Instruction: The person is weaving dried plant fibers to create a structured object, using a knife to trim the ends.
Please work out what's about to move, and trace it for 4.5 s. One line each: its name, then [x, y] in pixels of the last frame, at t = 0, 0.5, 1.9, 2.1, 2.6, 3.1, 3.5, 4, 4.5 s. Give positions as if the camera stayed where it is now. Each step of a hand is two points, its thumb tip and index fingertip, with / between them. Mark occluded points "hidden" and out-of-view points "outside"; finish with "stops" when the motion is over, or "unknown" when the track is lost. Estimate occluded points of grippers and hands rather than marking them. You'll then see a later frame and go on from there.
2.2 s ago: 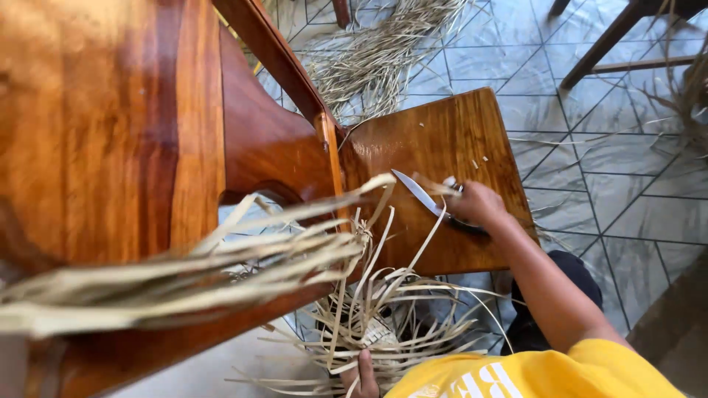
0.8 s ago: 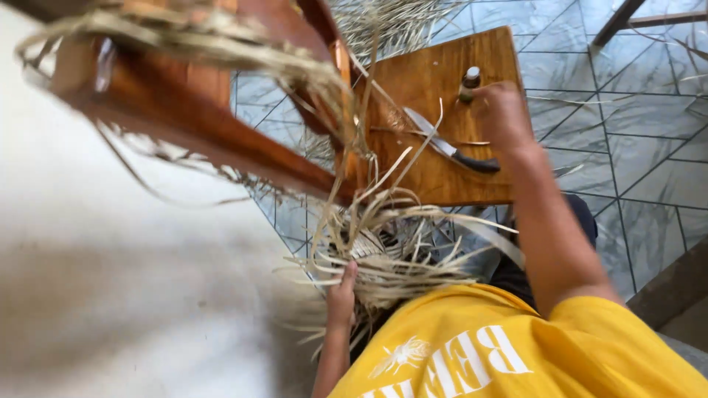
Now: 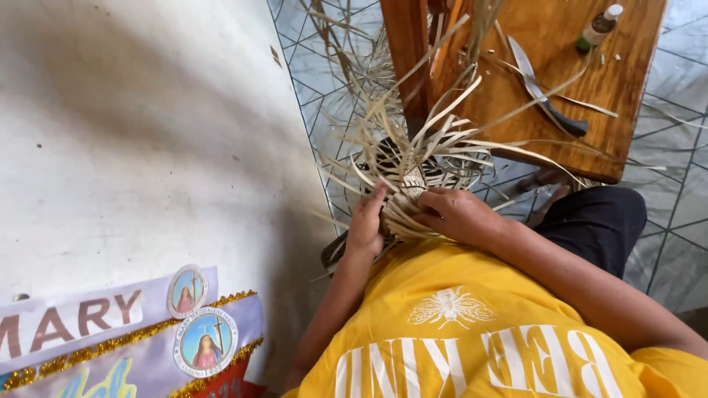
woven palm-strip piece: [409, 190] [409, 182] [410, 176] [406, 176] [400, 193] [410, 186] [415, 188] [407, 183] [401, 185]
left hand: [383, 181]/[390, 187] [400, 183]/[396, 184] [386, 190]/[389, 174] [382, 170]/[377, 180] [370, 230]/[365, 241] [395, 184]/[389, 188] [401, 167]/[392, 203] [402, 179]/[403, 182] [395, 178]/[395, 182]
right hand: [418, 217]/[427, 213] [420, 183]/[421, 181] [353, 243]/[345, 242] [369, 222]/[348, 220] [404, 184]/[388, 163] [413, 175]/[387, 147] [420, 175]/[393, 141] [418, 184]/[407, 174] [407, 189]/[400, 190]

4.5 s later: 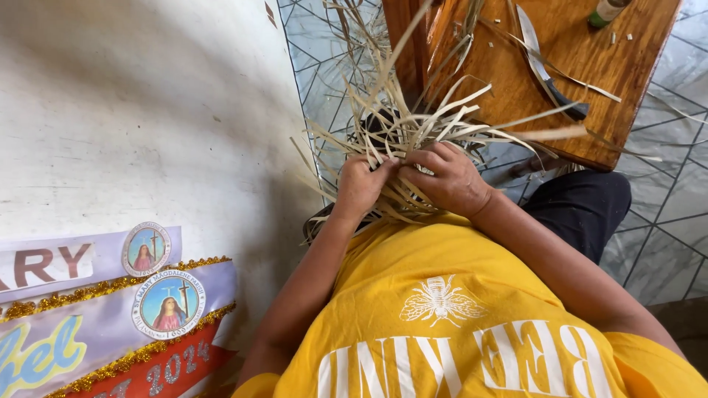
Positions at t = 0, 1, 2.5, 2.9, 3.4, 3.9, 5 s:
left hand: [395, 158]/[395, 162] [391, 156]/[394, 170] [393, 160]/[390, 181] [400, 160]/[390, 169] [400, 164]/[394, 174] [406, 164]/[395, 186] [409, 167]/[403, 184]
right hand: [407, 170]/[400, 170] [411, 166]/[405, 154] [414, 168]/[414, 165] [417, 177]/[416, 177] [413, 172]/[409, 173] [415, 171]/[412, 170] [427, 171]/[420, 169]

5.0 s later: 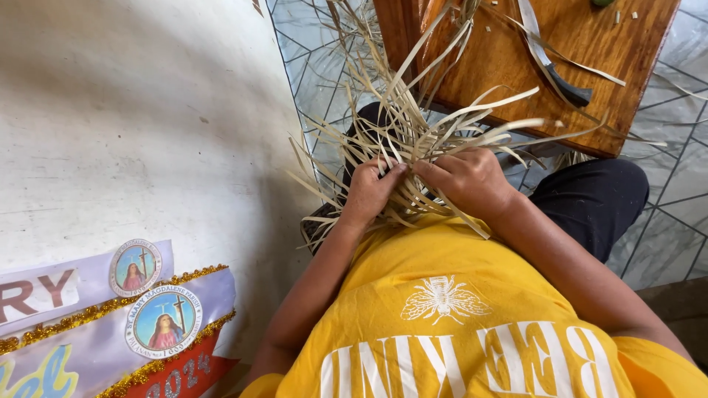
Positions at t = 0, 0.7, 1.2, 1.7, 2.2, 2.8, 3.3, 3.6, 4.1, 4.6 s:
left hand: [406, 164]/[401, 182] [408, 169]/[403, 184] [407, 174]/[402, 180] [402, 177]/[400, 178] [401, 170]/[401, 173] [401, 171]/[400, 176] [397, 166]/[398, 175] [388, 167]/[396, 176] [386, 168]/[390, 174] [396, 172]/[398, 181]
right hand: [426, 167]/[418, 165] [423, 154]/[413, 161] [407, 152]/[410, 152] [389, 145]/[409, 138] [404, 165]/[398, 162] [396, 161]/[398, 154] [401, 169]/[397, 162] [395, 167]/[398, 162] [403, 183]/[395, 178] [399, 160]/[385, 159]

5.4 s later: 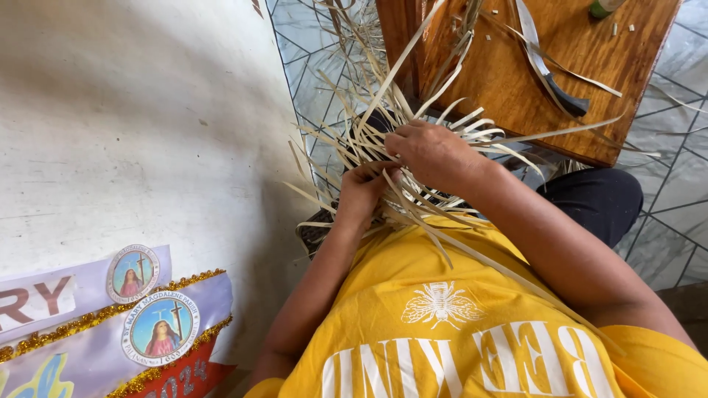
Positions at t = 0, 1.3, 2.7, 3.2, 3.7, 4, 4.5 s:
left hand: [396, 168]/[398, 168] [411, 174]/[406, 179] [401, 170]/[394, 179] [406, 167]/[400, 184] [401, 159]/[405, 182] [404, 162]/[407, 183] [412, 166]/[398, 193]
right hand: [405, 158]/[393, 153] [391, 165]/[397, 161] [408, 200]/[415, 187] [425, 195]/[418, 195] [416, 188]/[416, 186] [422, 184]/[421, 179] [442, 201]/[442, 195]

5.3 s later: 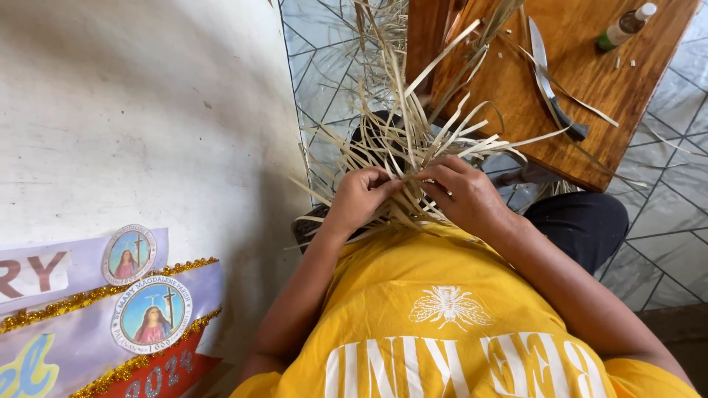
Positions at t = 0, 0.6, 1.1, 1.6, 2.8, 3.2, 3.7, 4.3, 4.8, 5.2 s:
left hand: [401, 181]/[396, 189] [403, 186]/[392, 192] [410, 189]/[387, 206] [413, 199]/[409, 199] [410, 196]/[410, 197] [402, 188]/[402, 191] [401, 182]/[404, 186] [405, 175]/[407, 174] stops
right hand: [424, 186]/[417, 176] [408, 182]/[401, 175] [408, 178]/[407, 173] [412, 184]/[417, 183] [418, 190]/[419, 187] [420, 188]/[411, 173] [414, 180]/[412, 175] [422, 185]/[416, 174] [418, 183]/[414, 188] [422, 145]/[415, 141]

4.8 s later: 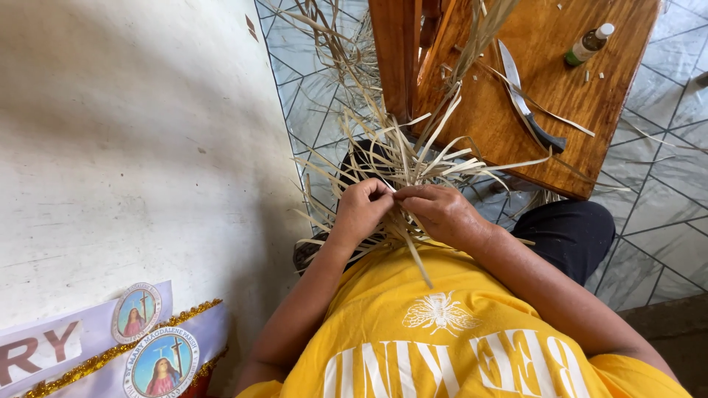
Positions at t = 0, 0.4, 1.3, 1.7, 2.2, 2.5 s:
right hand: [406, 204]/[404, 209] [407, 168]/[400, 165] [414, 204]/[404, 201] [402, 188]/[408, 188] [403, 198]/[405, 191] [408, 199]/[408, 174]

